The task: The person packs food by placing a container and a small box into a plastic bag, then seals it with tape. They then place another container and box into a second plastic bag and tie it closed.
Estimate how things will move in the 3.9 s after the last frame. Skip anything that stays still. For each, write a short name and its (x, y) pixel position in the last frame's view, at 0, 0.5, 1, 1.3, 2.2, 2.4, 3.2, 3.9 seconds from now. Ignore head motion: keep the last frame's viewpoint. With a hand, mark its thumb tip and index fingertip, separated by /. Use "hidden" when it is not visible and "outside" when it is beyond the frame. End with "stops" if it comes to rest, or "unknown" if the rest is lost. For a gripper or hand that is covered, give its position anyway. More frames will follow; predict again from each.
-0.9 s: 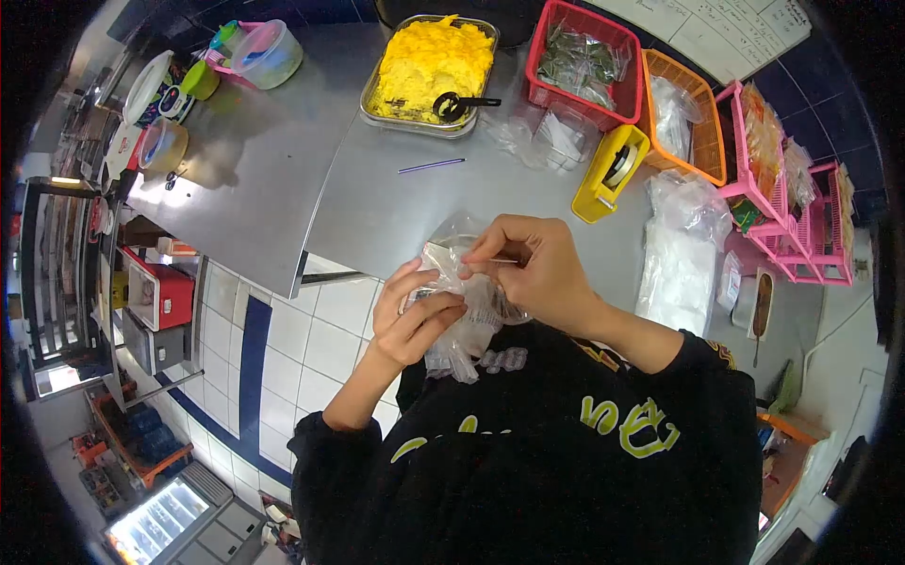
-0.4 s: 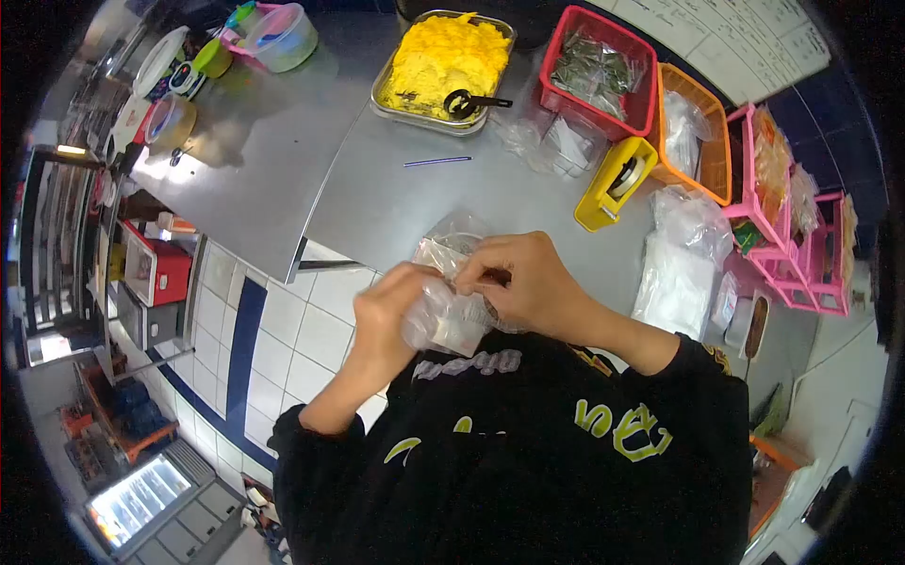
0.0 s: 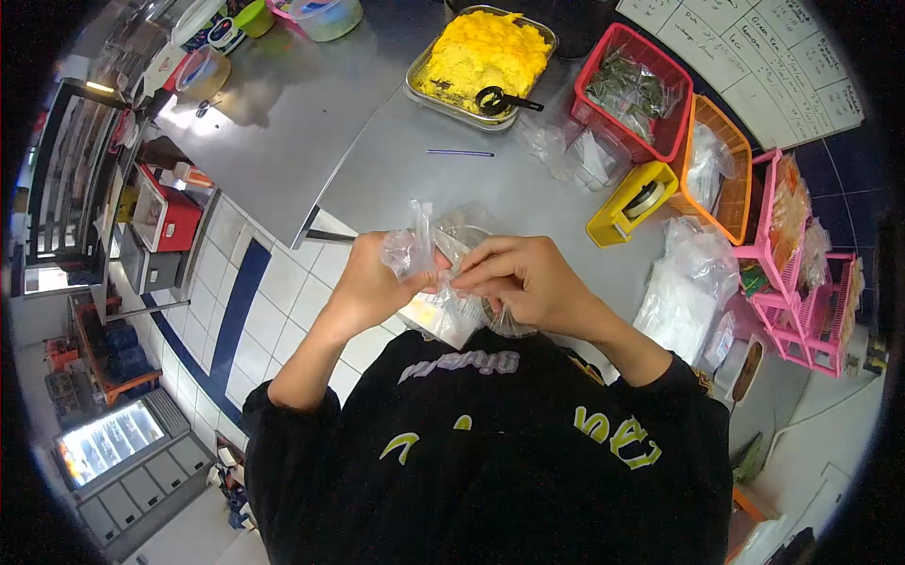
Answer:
clear plastic bag of packed food with receipt: (461, 280) (453, 277) (453, 274) (454, 275) (469, 264) (460, 269) (496, 278) (651, 488)
left hand: (431, 274)/(440, 262) (435, 271)/(436, 263) (431, 271)/(438, 261) (438, 265)/(440, 259) (438, 261)/(437, 247) (440, 270)/(445, 250) (458, 277)/(463, 262) (652, 485)/(664, 478)
right hand: (479, 293)/(458, 282) (456, 281)/(456, 267) (455, 287)/(453, 273) (459, 282)/(456, 268) (456, 300)/(443, 277) (469, 264)/(470, 257) (482, 271)/(482, 265) (672, 525)/(703, 501)

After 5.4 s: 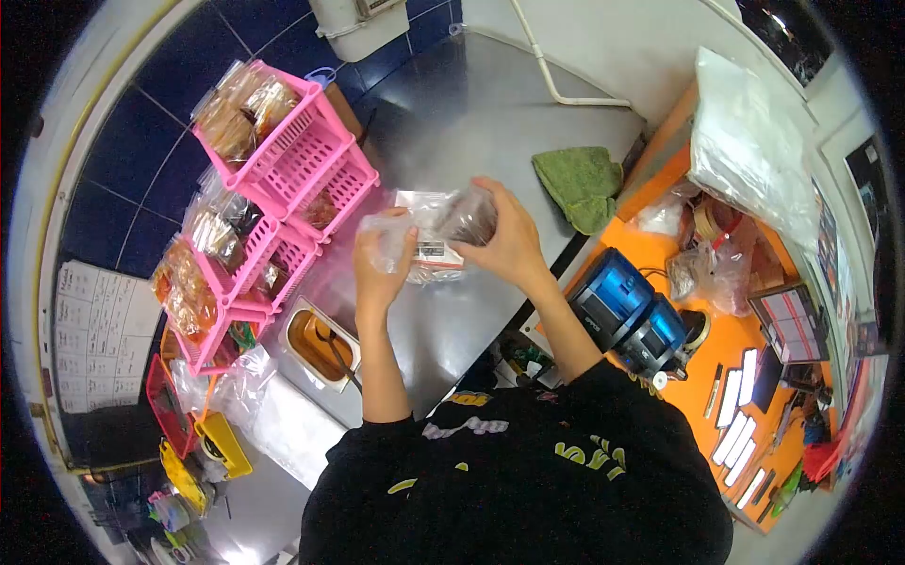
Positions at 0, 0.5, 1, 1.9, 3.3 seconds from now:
clear plastic bag of packed food with receipt: (440, 233) (450, 231) (414, 236) (418, 233) (431, 230)
left hand: (412, 229)/(401, 218) (418, 231)/(409, 215) (375, 232)/(365, 228) (372, 239)/(374, 231) (393, 264)/(363, 195)
right hand: (458, 246)/(477, 184) (476, 247)/(491, 178) (419, 233)/(426, 191) (464, 217)/(457, 220) (523, 205)/(493, 203)

